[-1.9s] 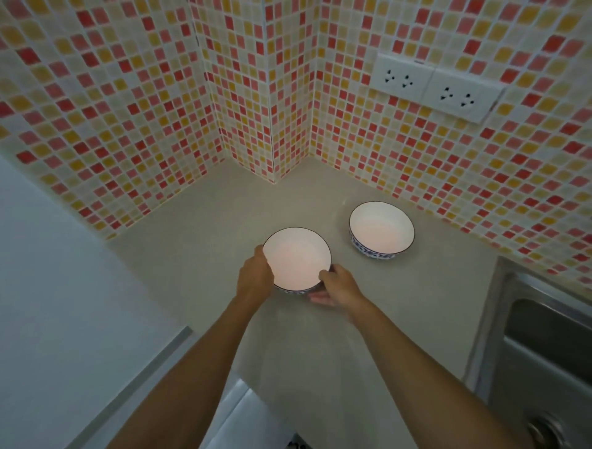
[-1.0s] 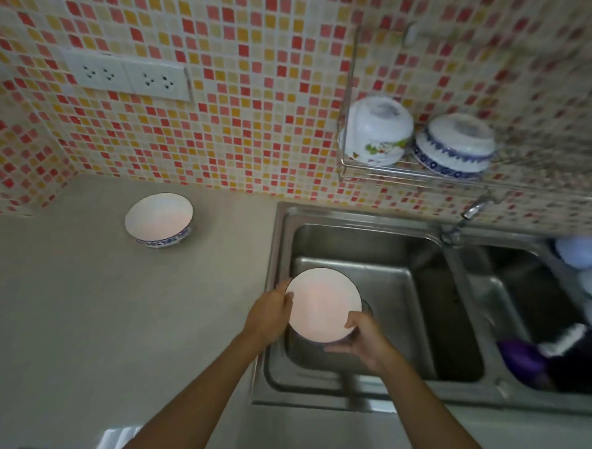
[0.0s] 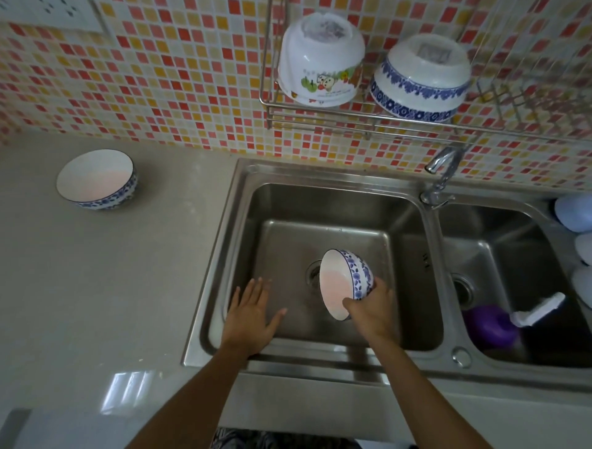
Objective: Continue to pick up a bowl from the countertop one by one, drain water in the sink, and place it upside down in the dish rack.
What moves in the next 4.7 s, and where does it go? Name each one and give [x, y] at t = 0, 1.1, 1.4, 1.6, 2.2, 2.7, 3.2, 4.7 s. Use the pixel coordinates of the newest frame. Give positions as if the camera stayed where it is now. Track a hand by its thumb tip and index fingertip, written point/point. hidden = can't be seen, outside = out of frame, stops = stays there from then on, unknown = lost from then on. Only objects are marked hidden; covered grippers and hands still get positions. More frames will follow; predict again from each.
white bowl with blue floral pattern: [345, 283] [341, 273] [342, 269] [359, 259] [401, 149] [415, 23] outside [314, 65]
left hand: [284, 308]/[267, 278] [282, 315]/[268, 289] [284, 320]/[271, 290] [287, 310]/[276, 273] [309, 108]/[294, 62] [299, 113]/[284, 68] stops
right hand: [342, 303]/[367, 280] [336, 306]/[365, 268] [333, 301]/[366, 265] [351, 281]/[387, 263] [451, 171]/[444, 144] outside outside [328, 86]/[310, 30]

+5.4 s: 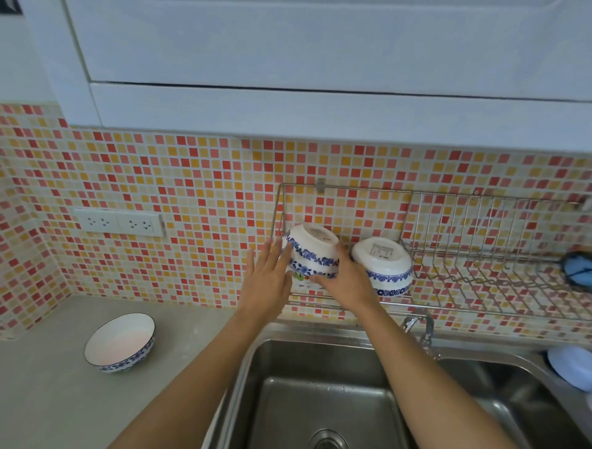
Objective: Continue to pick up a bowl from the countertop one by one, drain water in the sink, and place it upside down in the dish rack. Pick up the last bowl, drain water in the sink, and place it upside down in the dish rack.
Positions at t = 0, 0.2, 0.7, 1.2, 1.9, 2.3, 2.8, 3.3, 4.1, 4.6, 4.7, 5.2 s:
white bowl with blue floral pattern: [120, 343] [120, 343] [120, 343] [120, 343] [120, 343] [120, 343] [118, 340] [137, 359] [295, 416] [344, 446] [346, 447] outside
left hand: [293, 267]/[290, 239] [294, 262]/[297, 227] [296, 275]/[304, 231] [301, 260]/[301, 234] [260, 277]/[252, 245] [116, 331]/[114, 308] [89, 345]/[82, 341] [101, 367]/[112, 353] [259, 411]/[272, 386] [307, 433]/[305, 411] outside/[296, 425] outside
right hand: [309, 275]/[332, 238] [307, 270]/[331, 239] [313, 276]/[328, 235] [328, 265]/[335, 239] [312, 271]/[329, 243] [157, 352]/[166, 320] [130, 346]/[145, 340] [147, 375]/[162, 360] outside/[306, 424] outside/[356, 448] outside/[367, 447] outside

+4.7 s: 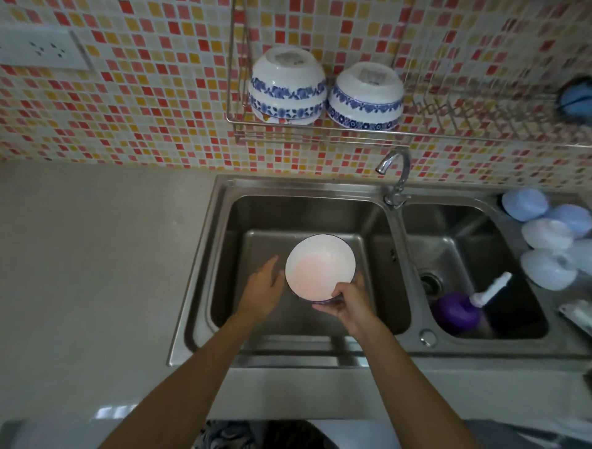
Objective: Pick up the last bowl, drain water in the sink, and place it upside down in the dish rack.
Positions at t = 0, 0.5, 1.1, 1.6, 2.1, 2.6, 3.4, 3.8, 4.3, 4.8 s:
white bowl with blue floral pattern: [320, 268] [337, 288] [332, 285] [374, 235] [441, 85] [432, 31] [368, 80] [367, 85] stops
left hand: [283, 272]/[276, 257] [269, 311]/[257, 294] [271, 314]/[259, 293] [294, 223]/[286, 190] [328, 123]/[312, 88] [329, 123]/[312, 86] [328, 123]/[313, 86] [331, 123]/[314, 88] [307, 106]/[286, 62] [301, 103]/[282, 58]
right hand: [333, 296]/[338, 267] [332, 308]/[351, 290] [329, 310]/[353, 280] [378, 255]/[398, 244] [466, 107]/[460, 104] [408, 77]/[467, 18] [376, 119]/[383, 56] [370, 123]/[378, 65] [372, 109]/[387, 73] [361, 106]/[386, 71]

